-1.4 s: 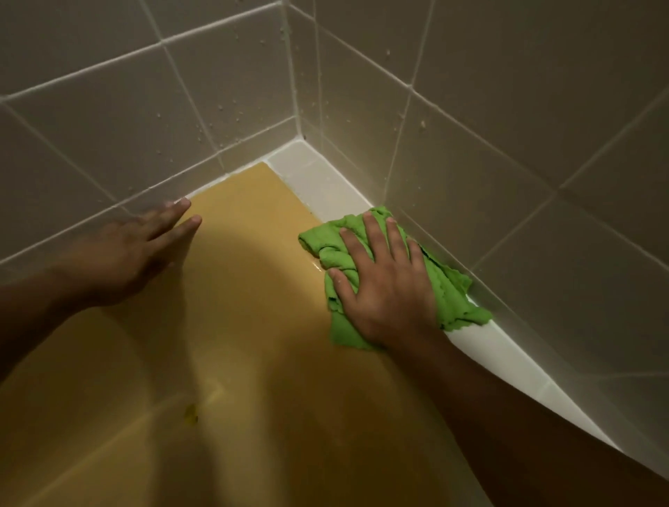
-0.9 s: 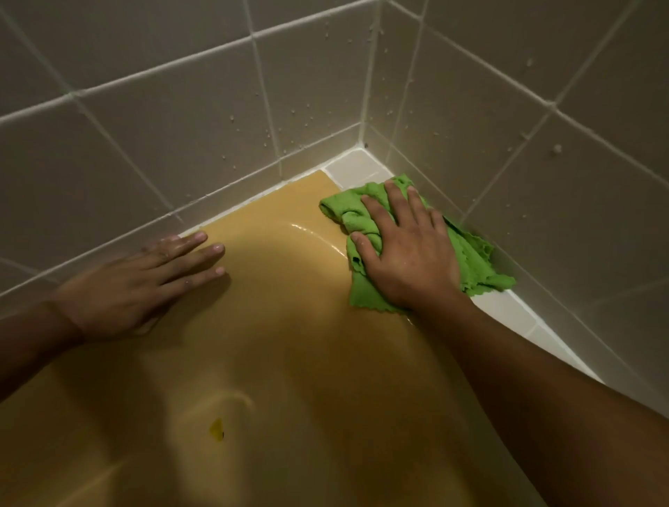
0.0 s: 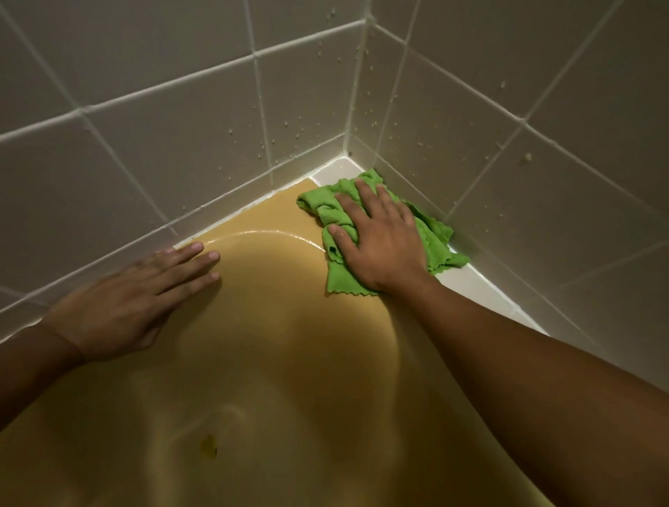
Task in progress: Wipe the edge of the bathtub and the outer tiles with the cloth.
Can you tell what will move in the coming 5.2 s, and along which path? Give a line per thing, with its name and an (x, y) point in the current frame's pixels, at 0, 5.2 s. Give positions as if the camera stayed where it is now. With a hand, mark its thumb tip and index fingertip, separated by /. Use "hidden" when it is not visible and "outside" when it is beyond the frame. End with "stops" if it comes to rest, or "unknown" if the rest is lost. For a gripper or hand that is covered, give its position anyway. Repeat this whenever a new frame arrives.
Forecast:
green cleaning cloth: (371, 230) (101, 304)
left hand: (173, 300)/(214, 268) outside
right hand: (334, 222)/(344, 189) (87, 333)/(100, 289)

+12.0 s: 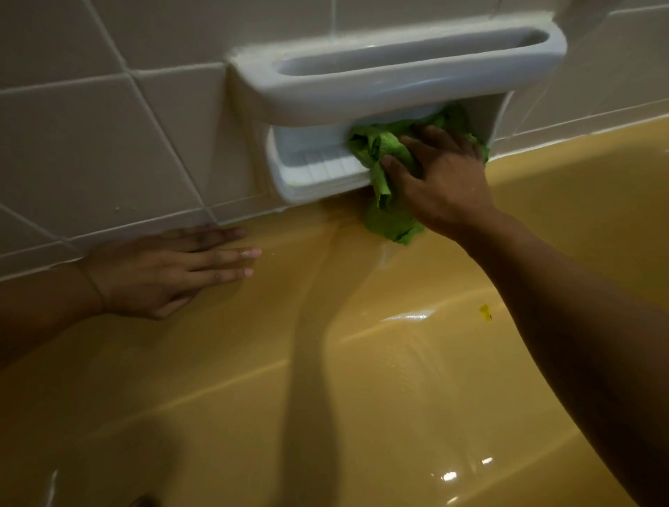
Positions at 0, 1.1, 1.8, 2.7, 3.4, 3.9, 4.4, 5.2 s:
green cleaning cloth: (402, 167) (332, 179) (330, 181) (452, 60) (499, 103) (375, 95) (524, 58) (330, 44)
right hand: (387, 156)/(394, 135) (311, 172)/(318, 147) (302, 173)/(307, 156) (488, 12)/(470, 31) (499, 1)/(508, 48) (327, 57)/(356, 60) outside (357, 67)/(302, 23)

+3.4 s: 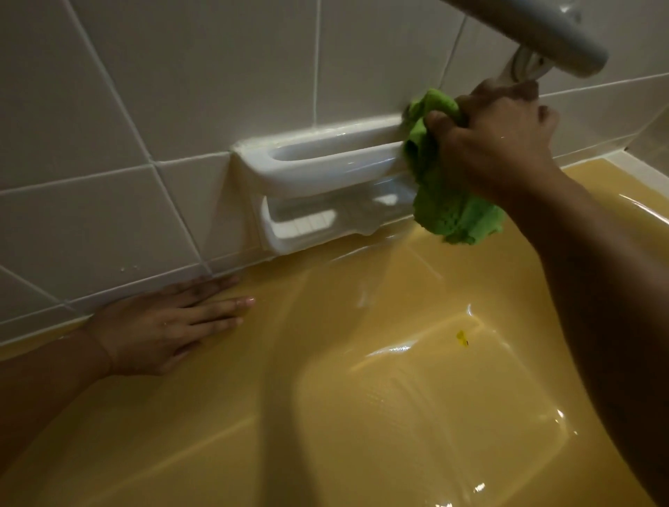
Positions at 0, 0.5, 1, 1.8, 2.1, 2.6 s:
green cleaning cloth: (444, 172) (351, 172) (456, 146) (315, 142) (397, 135) (291, 143)
right hand: (434, 106)/(446, 134) (313, 150)/(334, 146) (516, 84)/(513, 76) (337, 158)/(293, 126) (421, 132)/(386, 108) (303, 180)/(276, 127)

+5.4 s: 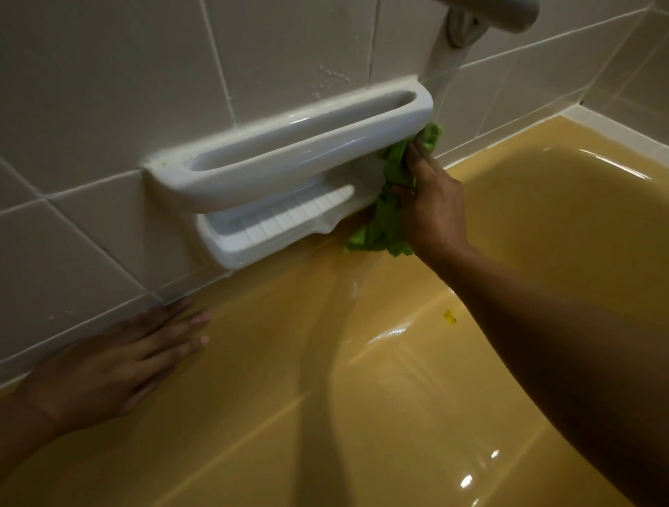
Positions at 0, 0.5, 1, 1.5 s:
green cleaning cloth: hidden hidden (315, 204) (242, 244)

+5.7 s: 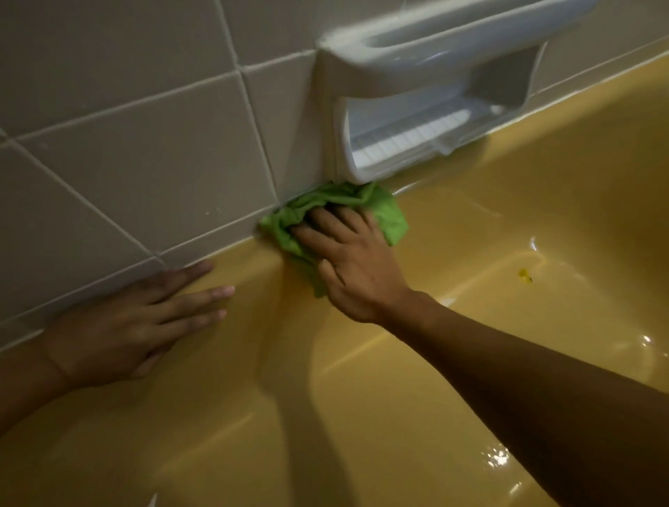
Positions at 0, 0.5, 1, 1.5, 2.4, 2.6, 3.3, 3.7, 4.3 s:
green cleaning cloth: hidden (355, 217) (259, 265) (237, 269) (212, 287) (192, 298) outside outside outside

